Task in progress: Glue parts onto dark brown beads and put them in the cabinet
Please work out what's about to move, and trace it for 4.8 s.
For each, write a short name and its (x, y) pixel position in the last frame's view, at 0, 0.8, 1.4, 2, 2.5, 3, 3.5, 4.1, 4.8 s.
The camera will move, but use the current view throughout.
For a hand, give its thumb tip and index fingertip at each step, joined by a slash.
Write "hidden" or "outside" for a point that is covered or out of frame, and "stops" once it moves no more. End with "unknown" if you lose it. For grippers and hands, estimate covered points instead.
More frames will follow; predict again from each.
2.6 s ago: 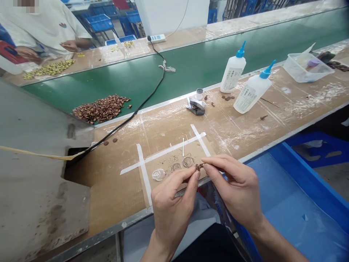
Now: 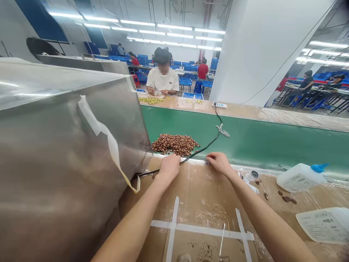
pile of brown and gold beads: (174, 145) (173, 145) (179, 151) (188, 172) (184, 165) (195, 180) (196, 186) stops
black power cable: (190, 156) (181, 157) (178, 153) (176, 156) (179, 159) (175, 155) (175, 154) (173, 154) (174, 149)
left hand: (180, 164)/(178, 164) (180, 156)/(175, 161) (179, 153)/(174, 158) (178, 153)/(174, 160) (177, 157)/(175, 163) (178, 153)/(173, 159) (176, 152)/(172, 159) (175, 151)/(170, 159) (176, 149)/(170, 156)
right hand: (207, 158)/(206, 161) (185, 140)/(183, 138) (189, 162)/(189, 162) (188, 150)/(185, 144) (168, 144)/(166, 145) (182, 162)/(180, 162) (186, 154)/(181, 151) (170, 160)/(170, 161) (206, 155)/(203, 155)

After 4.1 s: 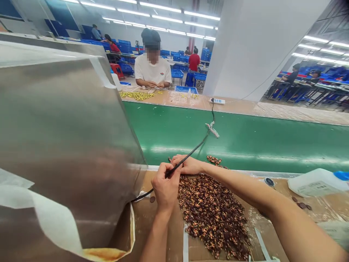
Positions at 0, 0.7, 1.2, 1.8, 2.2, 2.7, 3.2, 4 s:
pile of brown and gold beads: (212, 211) (210, 208) (212, 211) (212, 213) (213, 213) (212, 213) (213, 214) (222, 217)
black power cable: (176, 167) (176, 161) (174, 162) (174, 163) (174, 164) (174, 165) (176, 166) (195, 177)
left hand: (179, 165)/(173, 175) (180, 162)/(173, 171) (179, 161)/(172, 170) (180, 162)/(173, 171) (180, 162)/(173, 171) (179, 163)/(173, 172) (181, 163)/(175, 172) (197, 185)/(194, 183)
right hand: (171, 173)/(171, 173) (215, 163)/(209, 162) (220, 185)/(216, 185) (208, 182)/(200, 180) (203, 162)/(199, 163) (207, 168)/(206, 175) (193, 175)/(186, 176) (277, 230)/(258, 219)

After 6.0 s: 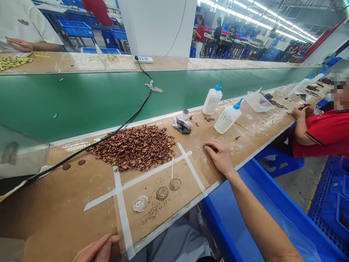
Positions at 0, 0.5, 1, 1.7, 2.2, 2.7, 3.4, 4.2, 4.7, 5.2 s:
dark brown bead with attached part: (205, 146) (182, 212) (160, 252) outside (158, 261) outside (156, 259) (166, 255) (168, 258) (169, 259)
right hand: (206, 146)/(204, 145) (190, 211)/(187, 207) (173, 241)/(172, 238) (171, 253)/(168, 248) (170, 252)/(167, 248) (165, 256)/(163, 253) (163, 257)/(160, 253) (171, 236)/(172, 253) (171, 233)/(178, 248) (172, 233)/(179, 247)

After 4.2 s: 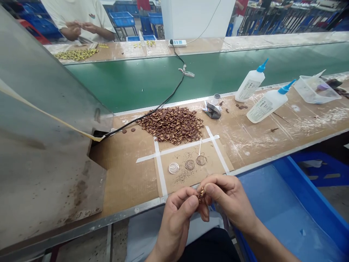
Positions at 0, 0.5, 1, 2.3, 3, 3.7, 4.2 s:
dark brown bead with attached part: (201, 194) (202, 197) (202, 198) (204, 198) (205, 192) (208, 194) (236, 140)
left hand: (199, 197)/(203, 209) (198, 194)/(207, 216) (197, 194)/(207, 217) (204, 203)/(203, 201) (201, 197)/(201, 190) (200, 200)/(199, 190) (204, 198)/(206, 192)
right hand: (203, 187)/(201, 200) (202, 185)/(205, 200) (202, 185)/(205, 200) (204, 195)/(201, 196) (209, 196)/(207, 191) (213, 192)/(210, 189) (241, 142)/(237, 138)

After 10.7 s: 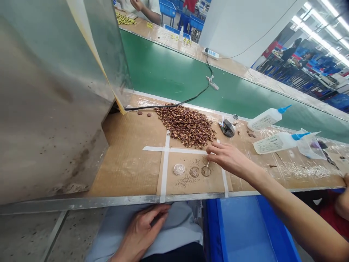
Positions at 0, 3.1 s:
left hand: (165, 215)/(171, 210) outside
right hand: (211, 159)/(212, 162) (194, 183)/(201, 173)

